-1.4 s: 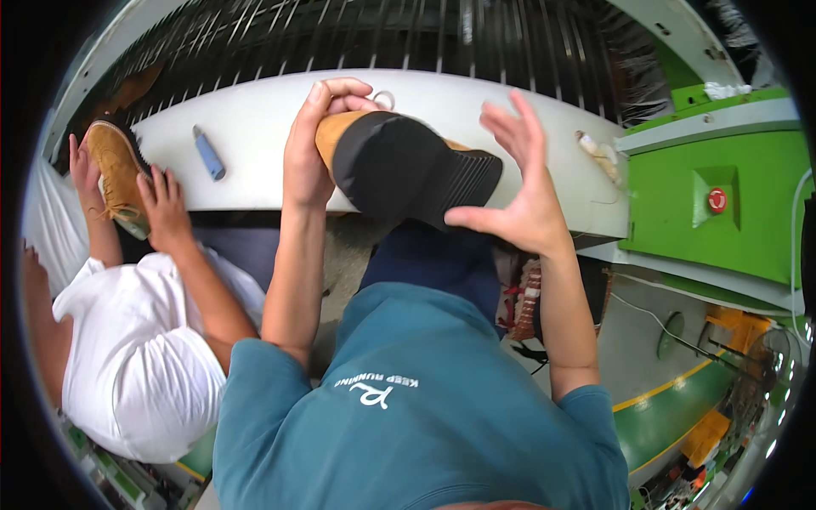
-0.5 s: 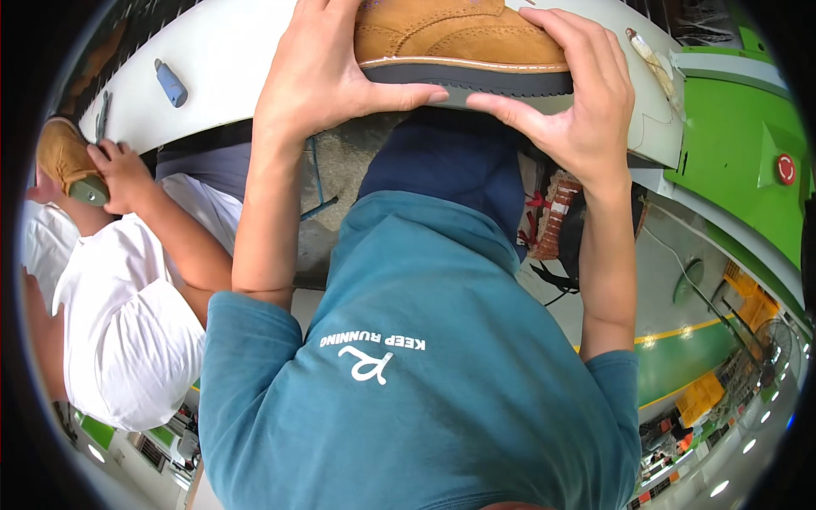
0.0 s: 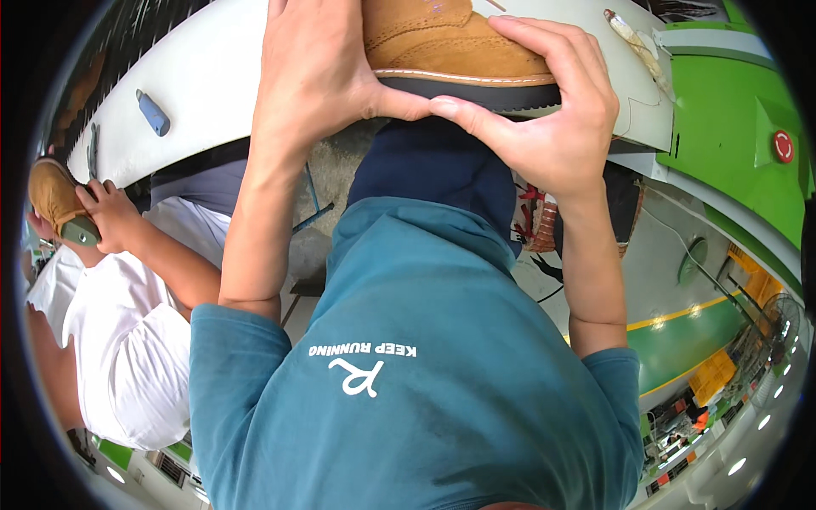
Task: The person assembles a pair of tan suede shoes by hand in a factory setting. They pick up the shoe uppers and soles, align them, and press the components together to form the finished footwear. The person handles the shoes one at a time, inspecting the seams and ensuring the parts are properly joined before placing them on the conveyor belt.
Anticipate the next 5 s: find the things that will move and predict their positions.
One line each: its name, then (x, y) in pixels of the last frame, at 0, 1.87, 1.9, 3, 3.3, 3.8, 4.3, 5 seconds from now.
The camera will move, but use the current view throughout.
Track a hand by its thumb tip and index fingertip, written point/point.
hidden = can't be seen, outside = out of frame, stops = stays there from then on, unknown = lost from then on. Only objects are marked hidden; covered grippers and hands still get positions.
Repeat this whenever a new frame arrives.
tan suede shoe with black sole: (449, 57) (488, 52) (494, 50) (468, 29) (487, 18) (510, 30) (521, 18) outside
left hand: (426, 89)/outside (483, 104)/(491, 21) (482, 102)/(489, 19) outside outside (476, 68)/outside (465, 47)/outside (289, 116)/outside
right hand: (450, 101)/(496, 17) (519, 102)/(545, 39) (523, 100)/(551, 32) (564, 36)/(564, 10) (569, 15)/outside (509, 124)/(598, 1) (549, 72)/outside unknown

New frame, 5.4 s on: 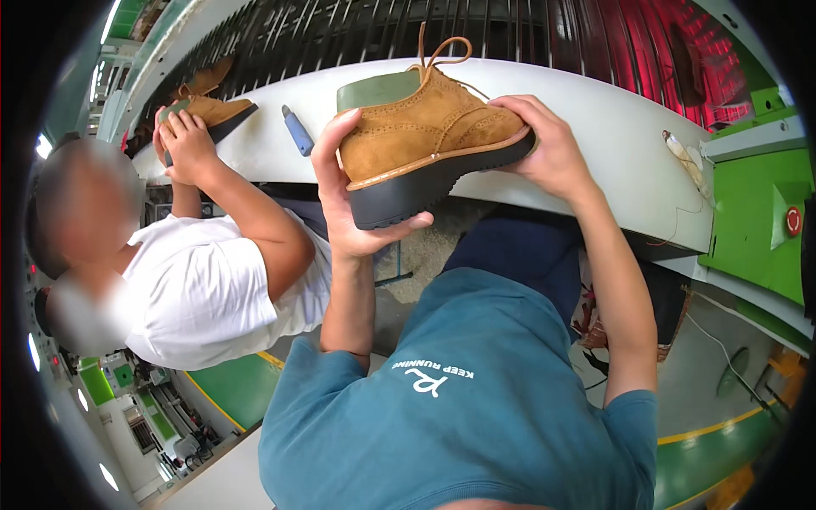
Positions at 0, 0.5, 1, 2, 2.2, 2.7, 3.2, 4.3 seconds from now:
tan suede shoe with black sole: (427, 140) (530, 144) (557, 163) (542, 165) (537, 162) (532, 163) (526, 157) (528, 152)
scraper tool with cream wrapped handle: (686, 162) (686, 162) (686, 156) (621, 217) (617, 217) (610, 219) (629, 227) (618, 222)
left hand: (439, 214)/(345, 106) (509, 184)/(506, 85) (601, 224)/(600, 153) (604, 246)/(612, 199) (606, 242)/(610, 198) (607, 246)/(615, 199) (610, 254)/(619, 201) (589, 242)/(603, 199)
right hand: (491, 164)/(498, 99) (587, 186)/(599, 142) (674, 156)/(692, 140) (733, 179)/(704, 180) (735, 187)/(699, 180) (720, 152)/(670, 162) (679, 94)/(641, 153) (665, 99)/(632, 163)

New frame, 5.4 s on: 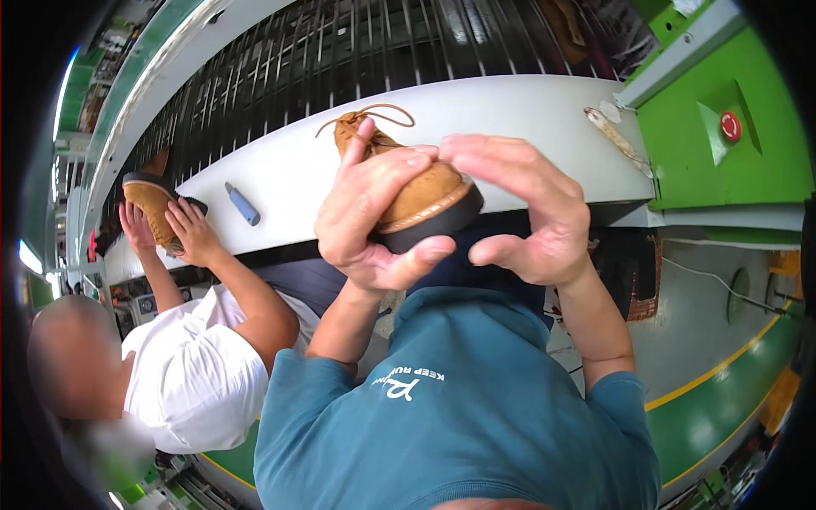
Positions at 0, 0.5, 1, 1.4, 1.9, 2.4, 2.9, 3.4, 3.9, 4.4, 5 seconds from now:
tan suede shoe with black sole: (414, 191) (404, 208) (432, 196) (465, 172) (496, 184) (188, 32) outside outside stops
left hand: (457, 239)/(418, 157) (455, 263)/(416, 182) (492, 221)/(448, 162) (483, 218)/(452, 183) (446, 223)/(429, 162) (156, 186)/(132, 167) (148, 5)/(127, 22) (163, 16)/(162, 17) (164, 22)/(168, 14) (175, 14)/(174, 7) (412, 30)/(412, 25)
right hand: (469, 251)/(466, 161) (439, 268)/(436, 203) (486, 217)/(473, 167) (516, 176)/(526, 142) (566, 193)/(575, 136) (565, 130)/(580, 49) (510, 137)/(509, 124) (521, 140)/(521, 129) (524, 139)/(524, 130) (527, 138)/(527, 129) (539, 132)/(541, 122)

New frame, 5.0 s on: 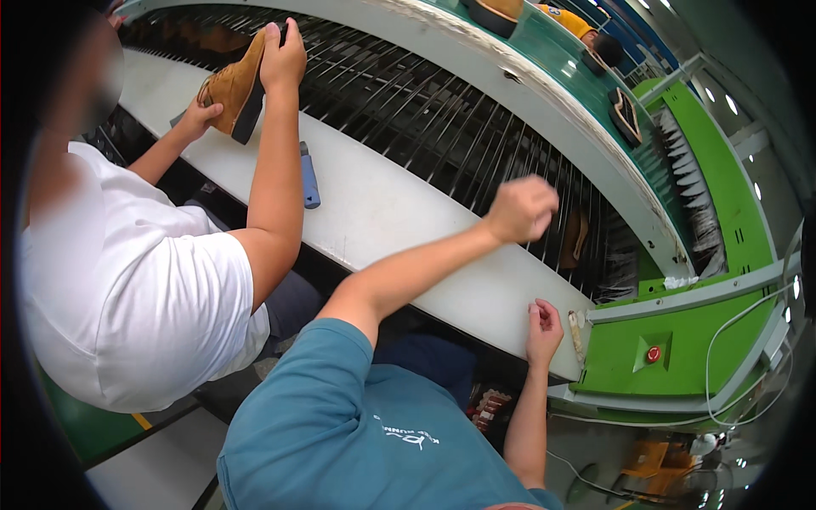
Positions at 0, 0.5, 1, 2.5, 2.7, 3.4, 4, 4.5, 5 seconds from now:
left hand: (543, 205)/(550, 205) (518, 254)/(523, 256) (515, 251)/(520, 253) (512, 248)/(516, 250) (513, 249)/(517, 252) (521, 259)/(525, 262) stops
right hand: (533, 306)/(536, 300) (536, 308)/(539, 301) (534, 308)/(536, 302) (530, 309)/(532, 303) (541, 306)/(543, 298) (711, 231)/(717, 228) (698, 237)/(706, 248) (694, 240)/(702, 249) (692, 236)/(700, 244)

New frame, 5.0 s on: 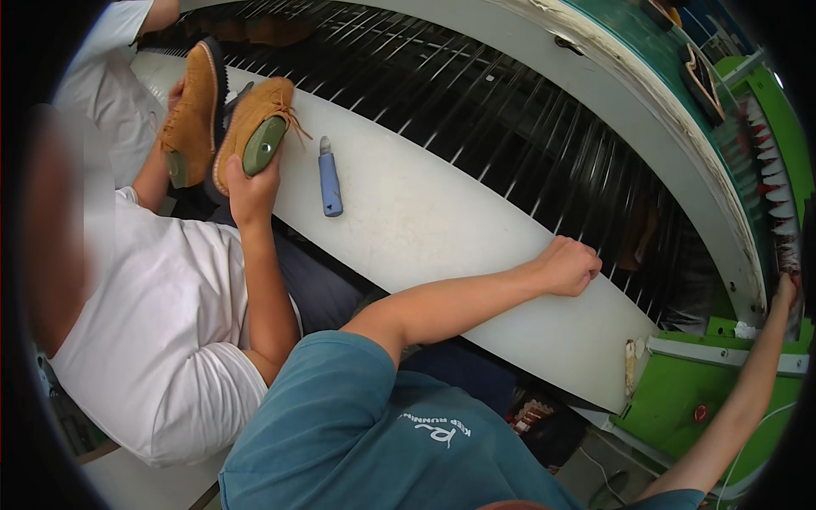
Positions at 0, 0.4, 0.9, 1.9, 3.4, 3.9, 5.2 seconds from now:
black rubber sole with tan rim: hidden hidden (774, 231) (665, 356) (613, 321) (606, 311) (564, 387)
left hand: (582, 274)/(587, 276) (585, 276)/(588, 277) (580, 269)/(585, 272) (671, 322)/(678, 299) (666, 278)/(660, 257) (652, 260)/(644, 243) (574, 423)/(585, 403)
right hand: (772, 253)/(778, 264) (772, 248)/(780, 257) (780, 230)/(782, 236) (704, 334)/(723, 308) (678, 289)/(669, 277) (663, 272)/(657, 266) (582, 431)/(599, 413)

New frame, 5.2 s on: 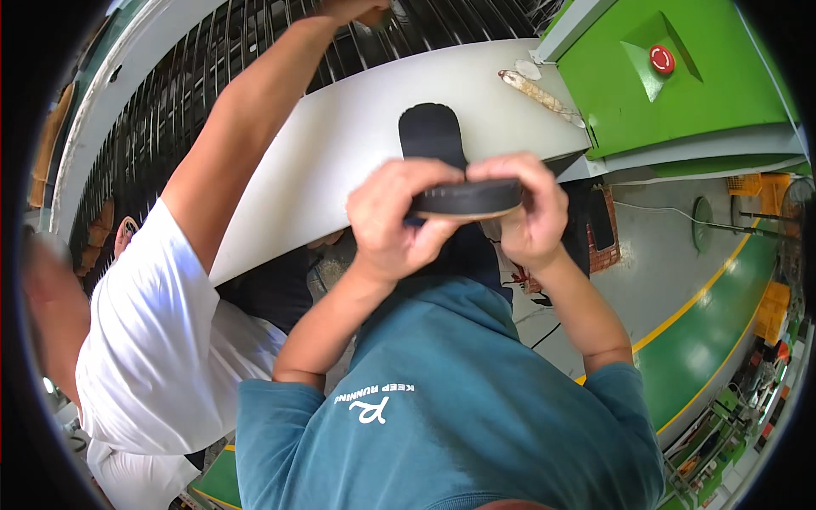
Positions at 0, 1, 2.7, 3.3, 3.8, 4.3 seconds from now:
black rubber sole with tan rim: (446, 172) (409, 109) (357, 84) stops
tan suede shoe upper on green last: hidden hidden (486, 131) (465, 117) (450, 97) (434, 75)
left hand: (468, 194)/(444, 166) (379, 43)/(377, 44) (499, 142)/(483, 82) (459, 121)/(432, 69) (441, 88)/(418, 46) (384, 34)/(383, 24)
right hand: (488, 195)/(493, 159) outside (498, 152)/(517, 79) (466, 119)/(476, 58) (454, 76)/(463, 28) (428, 145)/(474, 89)

